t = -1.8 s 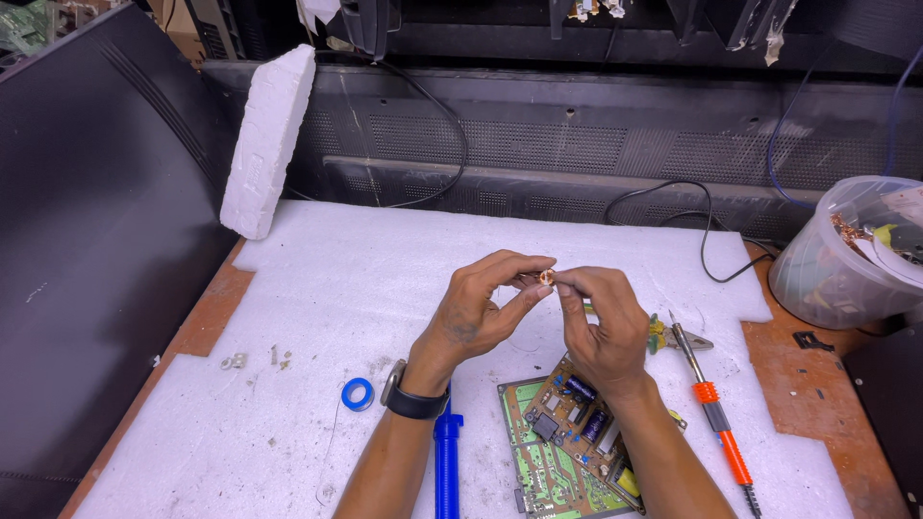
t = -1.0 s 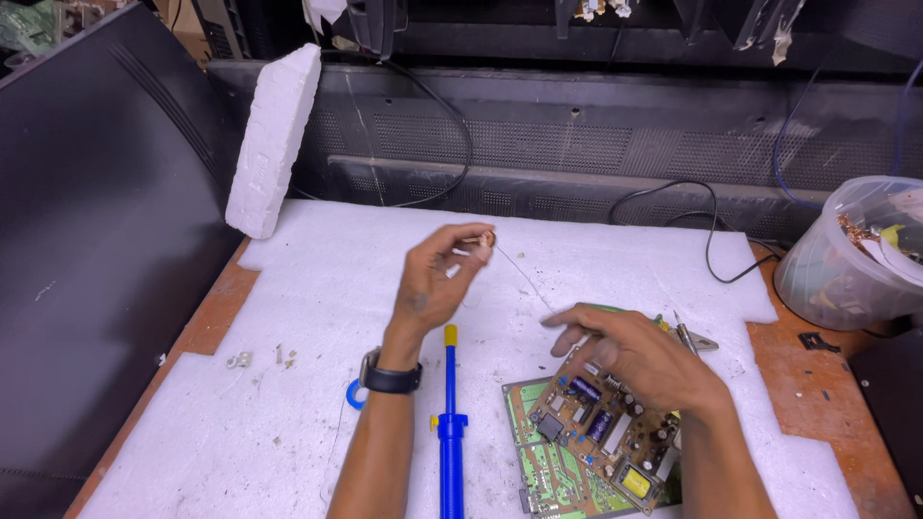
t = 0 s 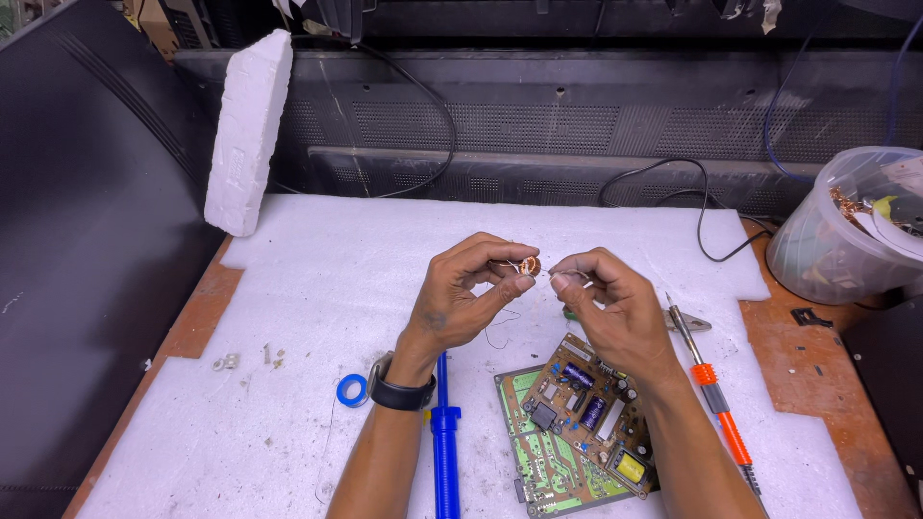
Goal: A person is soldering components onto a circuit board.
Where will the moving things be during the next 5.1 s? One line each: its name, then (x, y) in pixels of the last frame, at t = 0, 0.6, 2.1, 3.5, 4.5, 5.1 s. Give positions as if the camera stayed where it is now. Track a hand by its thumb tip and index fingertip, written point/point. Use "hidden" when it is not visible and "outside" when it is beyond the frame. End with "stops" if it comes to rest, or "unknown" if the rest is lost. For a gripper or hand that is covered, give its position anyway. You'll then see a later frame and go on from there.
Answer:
small copper-wound toroidal coil: (529, 267) (540, 273) (471, 221) (528, 267) (539, 266) (396, 200)
left hand: (531, 282)/(532, 252) (540, 288)/(544, 262) (472, 230)/(475, 212) (530, 281)/(530, 253) (538, 278)/(543, 254) (401, 209)/(400, 194)
right hand: (555, 281)/(549, 271) (550, 295)/(554, 268) (504, 433)/(521, 421) (558, 280)/(549, 275) (546, 293)/(546, 298) (490, 401)/(497, 377)

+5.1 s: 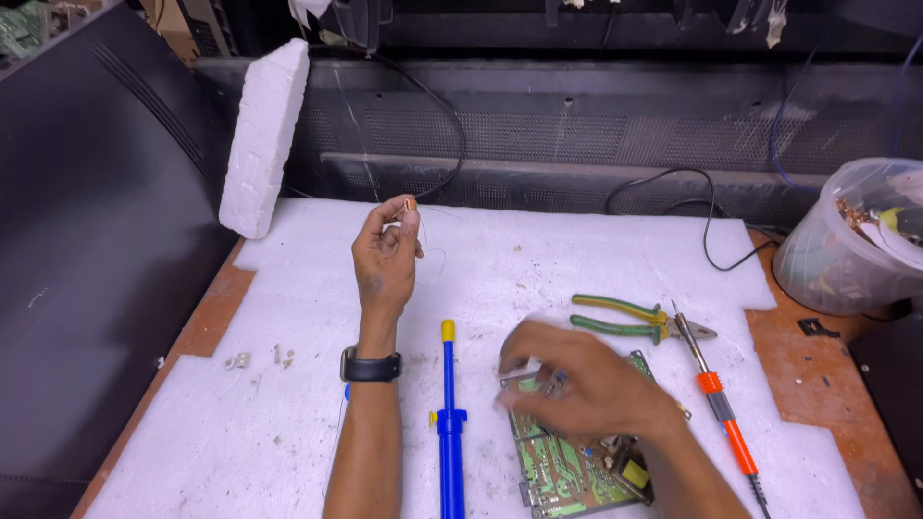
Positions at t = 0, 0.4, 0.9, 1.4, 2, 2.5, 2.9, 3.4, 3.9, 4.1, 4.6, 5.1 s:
small copper-wound toroidal coil: (408, 205) (457, 225) (491, 239) (541, 272) (558, 271) (563, 286) (590, 323) (574, 320) (610, 331) (620, 325) (628, 336) (633, 333)
left hand: (413, 214)/(412, 200) (455, 239)/(461, 220) (490, 254)/(494, 233) (542, 289)/(543, 256) (542, 274)/(544, 262) (545, 280)/(545, 275) (570, 319)/(575, 311) (558, 318)/(554, 316) (592, 333)/(594, 325) (597, 333)/(599, 322) (602, 345)/(598, 318) (600, 325)/(598, 321)
right hand: (499, 402)/(505, 378) (656, 253)/(653, 278) (858, 310)/(792, 293) (546, 298)/(551, 268) (563, 289)/(568, 258) (554, 303)/(568, 272) (593, 345)/(590, 318) (573, 342)/(574, 314) (610, 353)/(610, 324) (624, 341)/(610, 311) (639, 351)/(626, 328) (640, 356)/(639, 324)

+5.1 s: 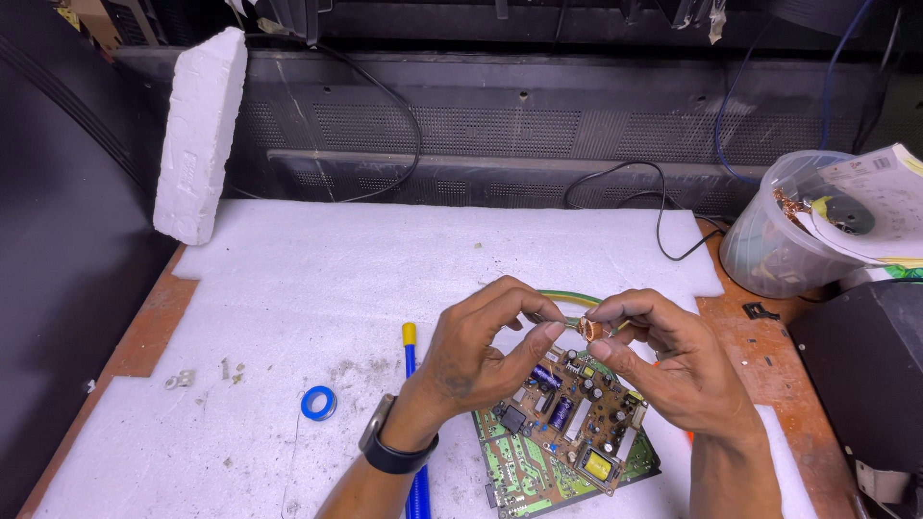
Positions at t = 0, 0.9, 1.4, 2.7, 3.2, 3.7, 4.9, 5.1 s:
small copper-wound toroidal coil: (590, 329) (583, 329) (567, 319) (568, 320) (573, 311) (570, 312) (561, 297) (568, 305)
left hand: (556, 325)/(554, 321) (554, 323)/(559, 316) (546, 315)/(552, 309) (555, 330)/(559, 316) (555, 307)/(556, 308) (556, 308)/(561, 310) (567, 311)/(563, 272) (568, 315)/(572, 282)
right hand: (597, 351)/(596, 319) (579, 352)/(583, 317) (574, 341)/(575, 309) (569, 343)/(574, 320) (571, 327)/(581, 293) (571, 329)/(579, 294) (581, 307)/(574, 290) (580, 307)/(578, 302)

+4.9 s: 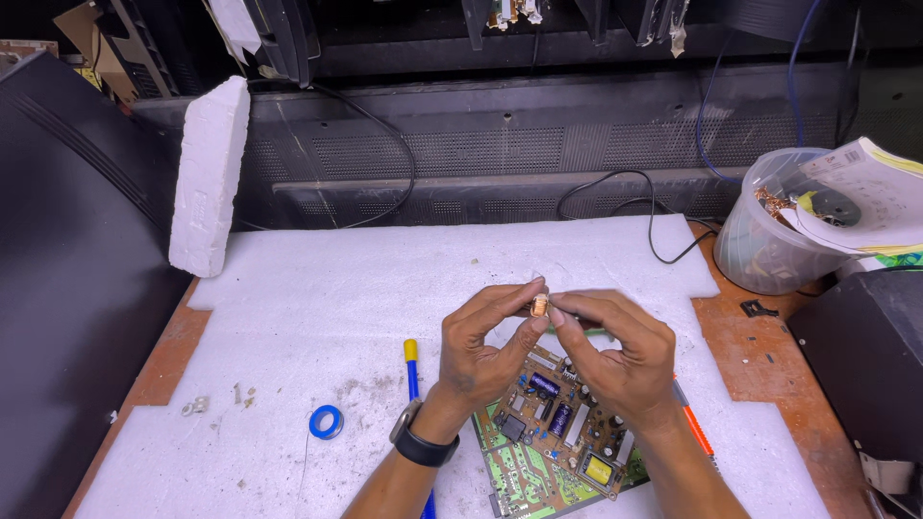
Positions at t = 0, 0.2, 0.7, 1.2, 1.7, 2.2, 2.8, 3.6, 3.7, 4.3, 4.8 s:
small copper-wound toroidal coil: (539, 304) (547, 312) (547, 324) (524, 323) (533, 323) (532, 338) (537, 316) (531, 336) (519, 331) (523, 324) (529, 324)
left hand: (547, 318)/(540, 281) (547, 322)/(547, 289) (550, 336)/(563, 309) (531, 344)/(523, 312) (529, 341)/(533, 312) (530, 358)/(533, 332) (533, 341)/(532, 308) (538, 350)/(541, 312) (527, 346)/(522, 305) (530, 336)/(527, 304) (529, 333)/(530, 307)
right hand: (559, 313)/(551, 297) (560, 314)/(558, 309) (563, 331)/(561, 333) (549, 328)/(550, 318) (551, 330)/(553, 324) (554, 343)/(560, 344) (561, 321)/(564, 306) (553, 339)/(577, 367) (564, 333)/(573, 359) (559, 338)/(550, 320) (549, 340)/(544, 334)

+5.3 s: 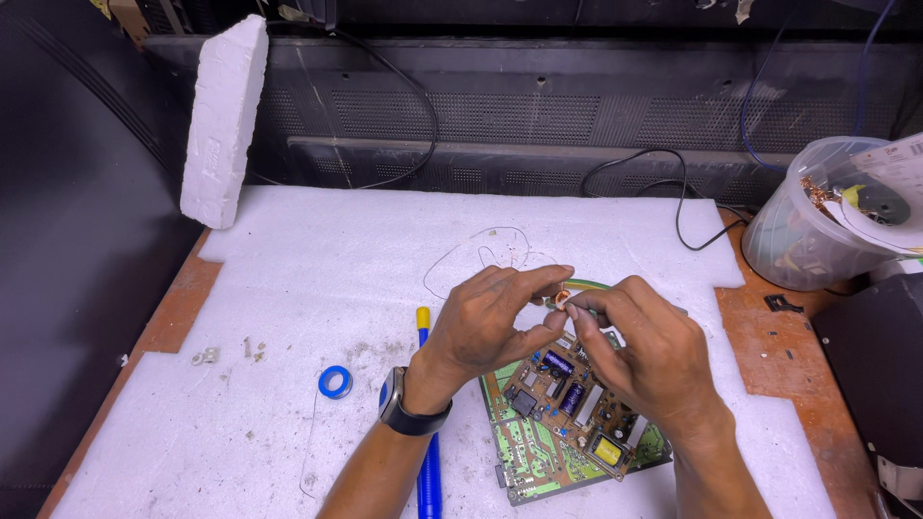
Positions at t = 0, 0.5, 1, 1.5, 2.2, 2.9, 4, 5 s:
small copper-wound toroidal coil: (561, 298) (557, 294) (559, 283) (550, 271) (537, 261) (561, 281) (557, 271) (542, 269)
left hand: (563, 306)/(565, 272) (559, 303)/(554, 260) (563, 300)/(570, 270) (557, 287)/(551, 248) (543, 275)/(527, 231) (557, 293)/(558, 257) (564, 286)/(544, 235) (546, 285)/(525, 229)
right hand: (580, 312)/(578, 297) (592, 306)/(589, 294) (631, 298)/(642, 244) (569, 307)/(569, 305) (593, 307)/(597, 273) (566, 294)/(562, 286) (569, 305)/(568, 300) (572, 293)/(571, 284)

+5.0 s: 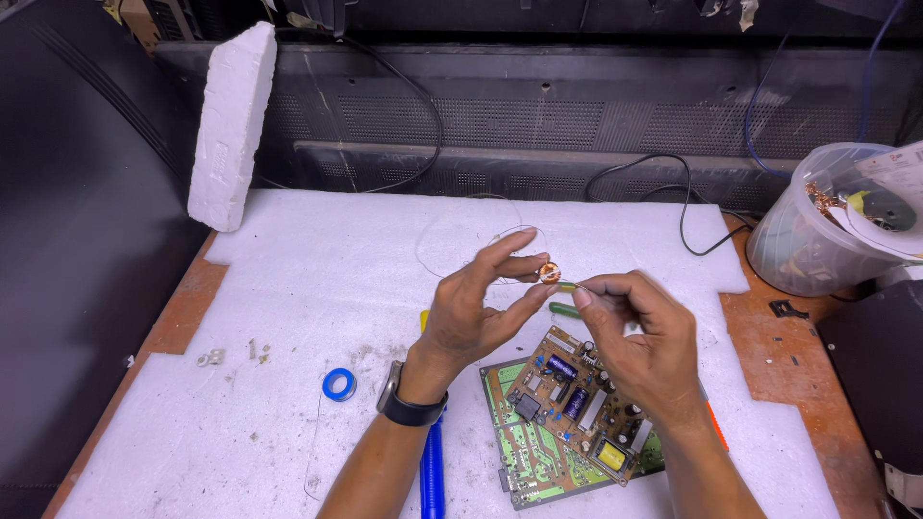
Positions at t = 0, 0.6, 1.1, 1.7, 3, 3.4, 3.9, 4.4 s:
small copper-wound toroidal coil: (548, 272) (557, 278) (569, 288) (565, 275) (549, 272) (567, 286) (546, 270) (558, 277)
left hand: (551, 288)/(531, 232) (558, 289)/(551, 242) (570, 304)/(560, 256) (575, 296)/(527, 211) (552, 289)/(509, 226) (567, 298)/(561, 255) (547, 278)/(536, 232) (557, 288)/(548, 240)
right hand: (578, 296)/(576, 287) (580, 306)/(588, 276) (580, 319)/(579, 288) (569, 308)/(565, 289) (584, 300)/(586, 288) (578, 303)/(584, 300) (595, 294)/(592, 289) (585, 307)/(589, 278)

